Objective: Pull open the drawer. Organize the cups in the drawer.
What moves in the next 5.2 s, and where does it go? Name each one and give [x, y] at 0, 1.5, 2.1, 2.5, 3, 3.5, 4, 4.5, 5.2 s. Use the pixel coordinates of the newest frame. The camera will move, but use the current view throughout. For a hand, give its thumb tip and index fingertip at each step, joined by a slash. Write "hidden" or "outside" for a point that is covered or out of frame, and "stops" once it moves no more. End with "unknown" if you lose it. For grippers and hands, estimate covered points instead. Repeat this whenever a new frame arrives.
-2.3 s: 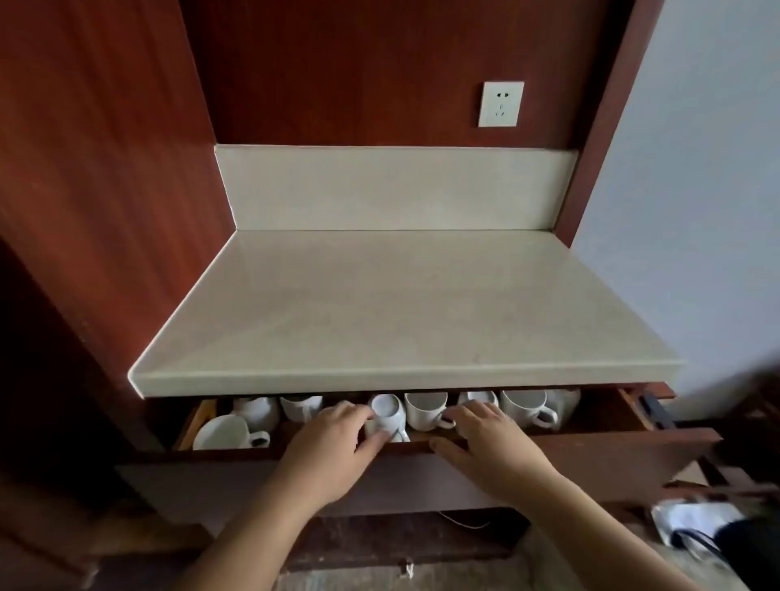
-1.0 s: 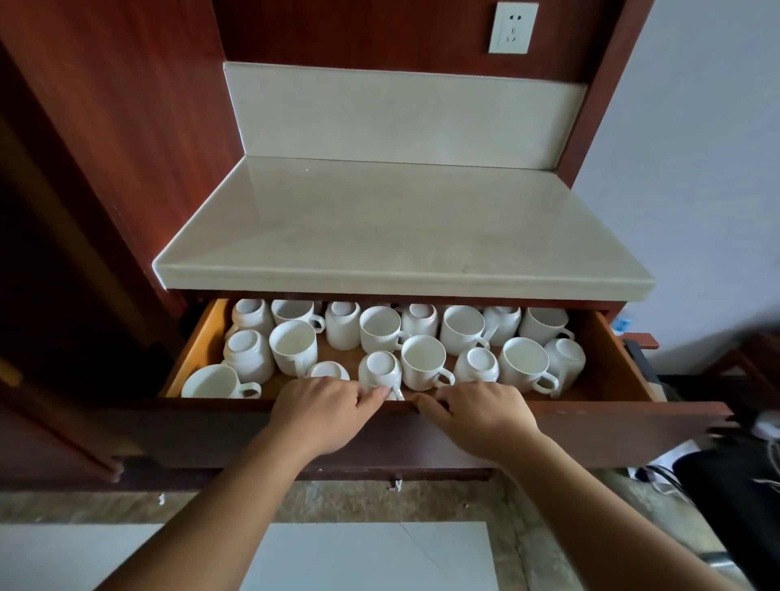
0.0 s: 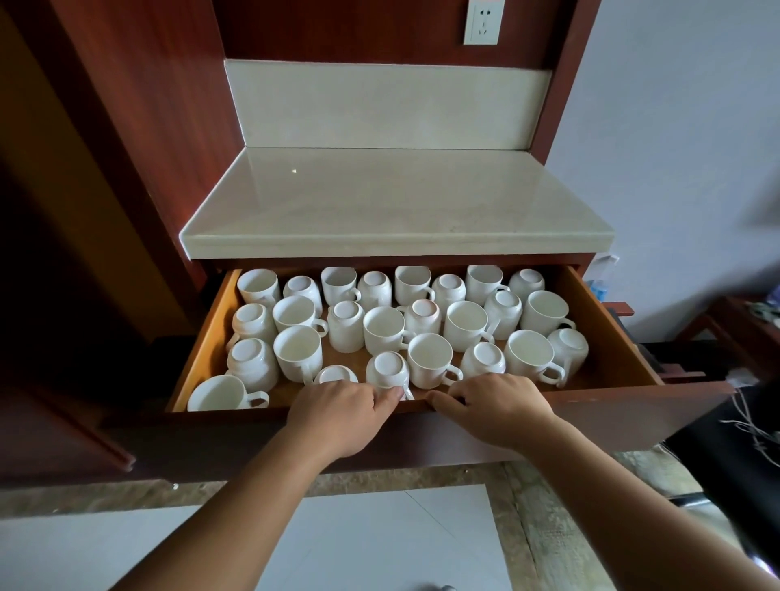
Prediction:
wooden drawer: [414, 359] [407, 378] stops
white ceramic cup: [301, 294] [301, 294] [301, 294] [288, 297] [286, 291] [295, 281] [301, 267] [311, 289] [301, 276]
left hand: [403, 386]/[363, 419] [276, 302]/[278, 306] [252, 298]/[260, 296] [251, 297]/[261, 294] [251, 279]/[259, 272] [271, 269]/[269, 282] [294, 246]/[301, 259] [304, 292]/[313, 265] [252, 293]/[261, 273]
right hand: [430, 395]/[462, 414] [364, 318]/[372, 324] [293, 289]/[295, 276] [277, 292]/[290, 284] [278, 291]/[291, 271] [294, 271]/[306, 262] [313, 256]/[316, 248] [298, 282]/[296, 264] [288, 292]/[313, 251]

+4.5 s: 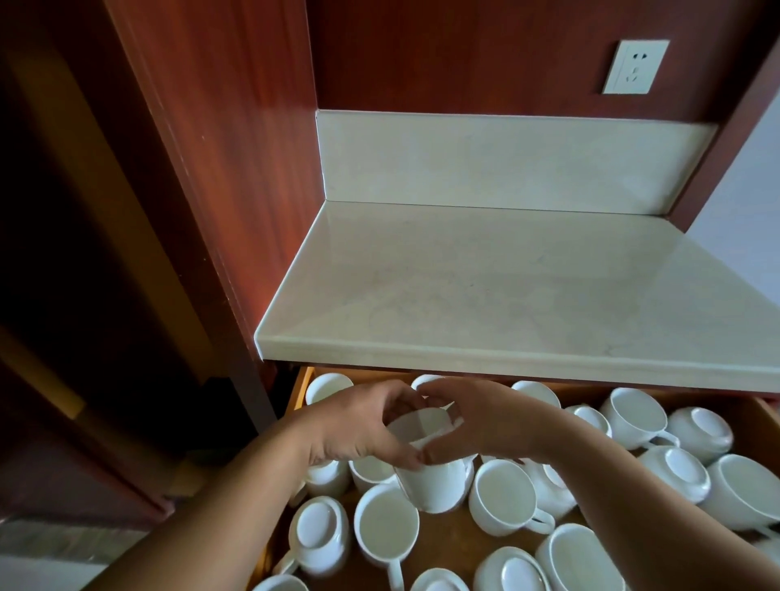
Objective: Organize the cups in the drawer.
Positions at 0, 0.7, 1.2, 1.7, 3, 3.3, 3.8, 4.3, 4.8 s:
white ceramic cup: [428, 451] [406, 405] [389, 404] [382, 403] [378, 400] stops
white ceramic cup: [428, 384] [428, 384] [428, 384] [428, 384] [428, 384] [428, 384] [428, 389] [426, 398] [427, 400]
left hand: [422, 463]/[429, 408] [334, 412]/[345, 382] [333, 408]/[348, 402] [335, 411]/[340, 408] [335, 410]/[331, 413] [336, 413]/[330, 412] [337, 416]/[334, 412] [358, 408]/[356, 393] [374, 406]/[375, 410]
right hand: [418, 454]/[409, 410] [387, 432]/[420, 371] [368, 431]/[401, 374] [361, 417]/[390, 375] [363, 410]/[390, 374] [365, 411]/[389, 373] [391, 410]/[399, 376] [427, 410]/[424, 395] [423, 413]/[448, 382]

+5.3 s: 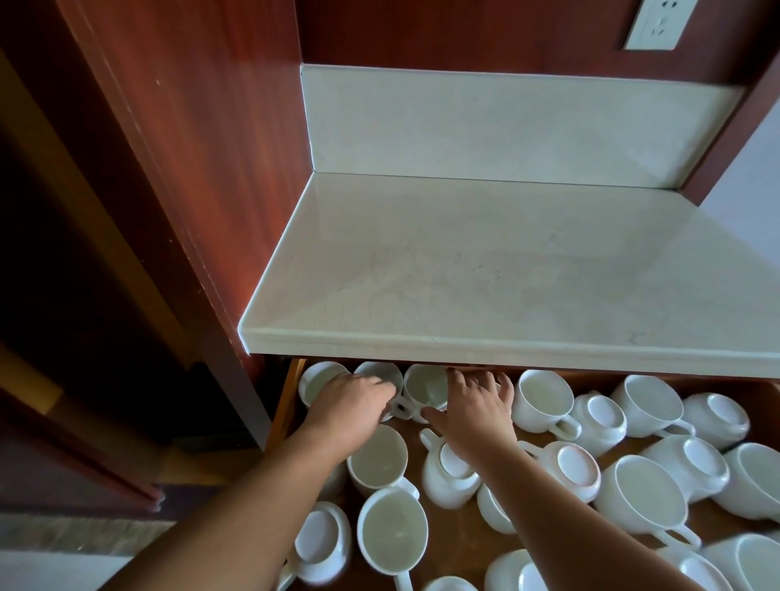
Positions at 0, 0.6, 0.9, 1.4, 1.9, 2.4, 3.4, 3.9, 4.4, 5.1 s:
white ceramic cup: [486, 407] [486, 407] [486, 407] [486, 407] [495, 410] [512, 405] [542, 431] [527, 405] [516, 402] [501, 399]
left hand: [383, 397]/[378, 403] [320, 406]/[328, 408] [341, 399]/[342, 394] [481, 414]/[487, 384] [512, 421]/[494, 374] [529, 408]/[495, 374] [564, 478]/[535, 392] [562, 430]/[511, 378] [537, 430]/[501, 376] [525, 435]/[479, 389]
right hand: [423, 399]/[450, 369] [483, 405]/[494, 364] [527, 402]/[526, 385] [607, 426]/[607, 420] [596, 398]/[581, 383] [587, 404]/[588, 416] [581, 393]/[581, 406] [596, 415]/[591, 411] [560, 413]/[568, 370] [550, 408]/[567, 365]

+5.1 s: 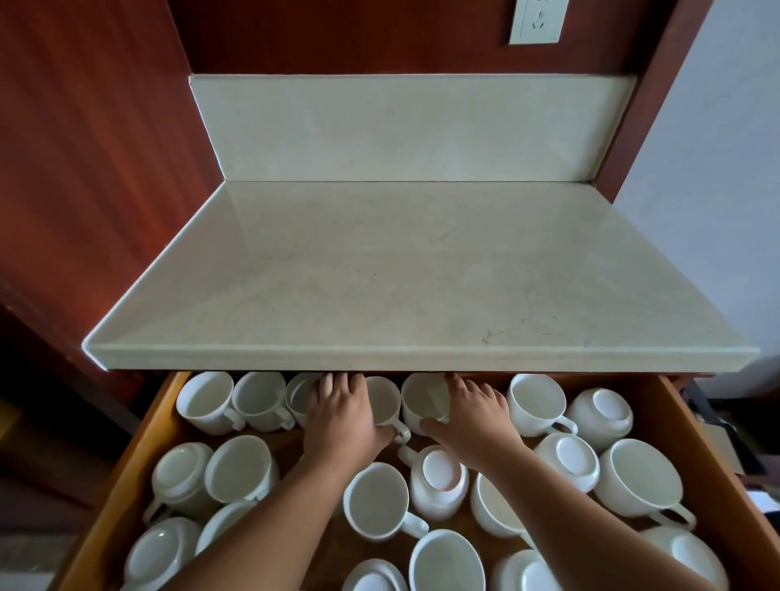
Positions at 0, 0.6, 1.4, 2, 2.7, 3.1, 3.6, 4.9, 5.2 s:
white ceramic cup: [379, 405] [373, 402] [372, 401] [366, 401] stops
white ceramic cup: [471, 440] [471, 440] [471, 440] [471, 440] [471, 440] [483, 428] [500, 418] [511, 413] [515, 427]
left hand: [400, 440]/[360, 395] [355, 431]/[336, 372] [355, 425]/[358, 399] [351, 423]/[344, 422] [404, 408]/[408, 400] [487, 431]/[484, 396] [517, 421]/[486, 400] [529, 470]/[499, 359] [539, 466]/[510, 389]
right hand: [420, 412]/[450, 367] [422, 416]/[454, 367] [420, 413]/[444, 374] [415, 412]/[442, 374] [504, 411]/[510, 382] [578, 431]/[579, 421] [559, 413]/[547, 407] [494, 426]/[515, 392] [506, 408]/[518, 390]

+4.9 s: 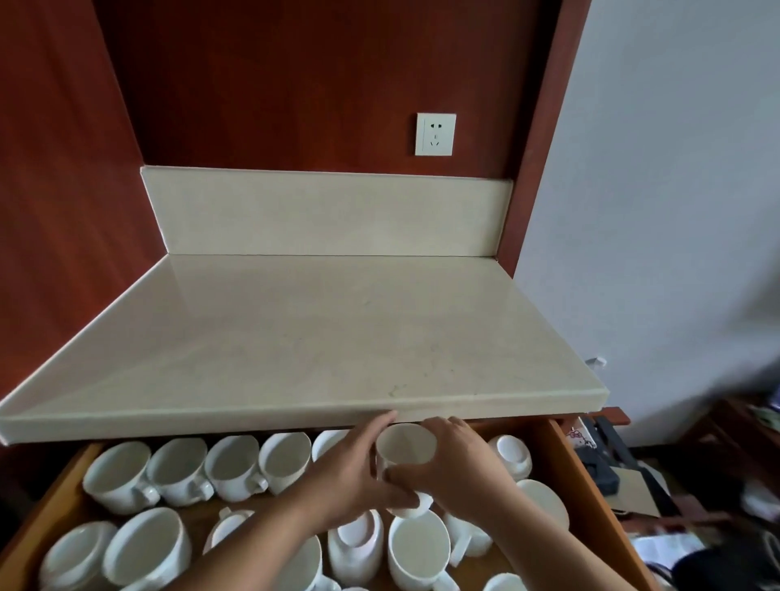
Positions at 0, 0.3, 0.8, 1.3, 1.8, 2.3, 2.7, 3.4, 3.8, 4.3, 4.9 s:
white ceramic cup: [468, 532] [468, 532] [468, 532] [468, 532] [468, 532] [468, 532] [468, 532] [468, 532] [468, 532] [468, 532] [479, 516]
white ceramic cup: [541, 506] [541, 506] [541, 506] [541, 506] [541, 506] [541, 506] [541, 506] [541, 506] [532, 517] [534, 528] [548, 559]
left hand: [416, 507]/[400, 410] [431, 505]/[410, 436] [408, 488]/[383, 430] [417, 489]/[403, 424] [421, 484]/[401, 424] [415, 476]/[395, 415] [402, 480]/[391, 420] [410, 480]/[412, 470] [468, 566]/[457, 513] [468, 577]/[452, 534] [494, 518]/[486, 467]
right hand: [386, 468]/[412, 438] [398, 451]/[415, 436] [482, 456]/[483, 435] [476, 460]/[466, 429] [464, 462]/[464, 428] [448, 463]/[462, 423] [446, 465]/[461, 423] [489, 452]/[481, 439] [524, 504]/[526, 481] [523, 527]/[530, 476] [525, 572]/[522, 502]

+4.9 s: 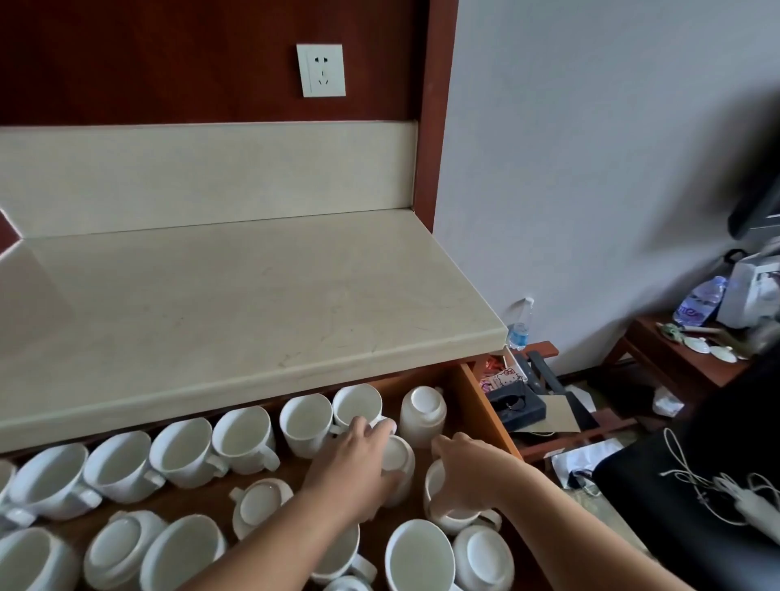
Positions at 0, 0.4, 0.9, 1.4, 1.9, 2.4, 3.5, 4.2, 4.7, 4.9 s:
white ceramic cup: [422, 416] [422, 416] [418, 411] [422, 416] [413, 405] [404, 434] [418, 408] [404, 400] stops
white ceramic cup: [391, 468] [391, 477] [389, 498] [385, 506] stops
left hand: [399, 468]/[393, 421] [402, 488]/[398, 438] [396, 516]/[395, 461] [404, 505]/[388, 462] [394, 382]/[416, 428] [413, 427]/[403, 389] [341, 435]/[350, 437] [352, 426]/[353, 434] [358, 426]/[361, 413] [340, 424]/[342, 410]
right hand: [429, 512]/[432, 447] [426, 500]/[439, 462] [409, 424]/[424, 376] [413, 428]/[427, 384] [415, 438]/[433, 373] [409, 433]/[416, 381] [410, 428]/[433, 378] [394, 420]/[422, 371] [396, 420]/[423, 374] [414, 390]/[423, 390]

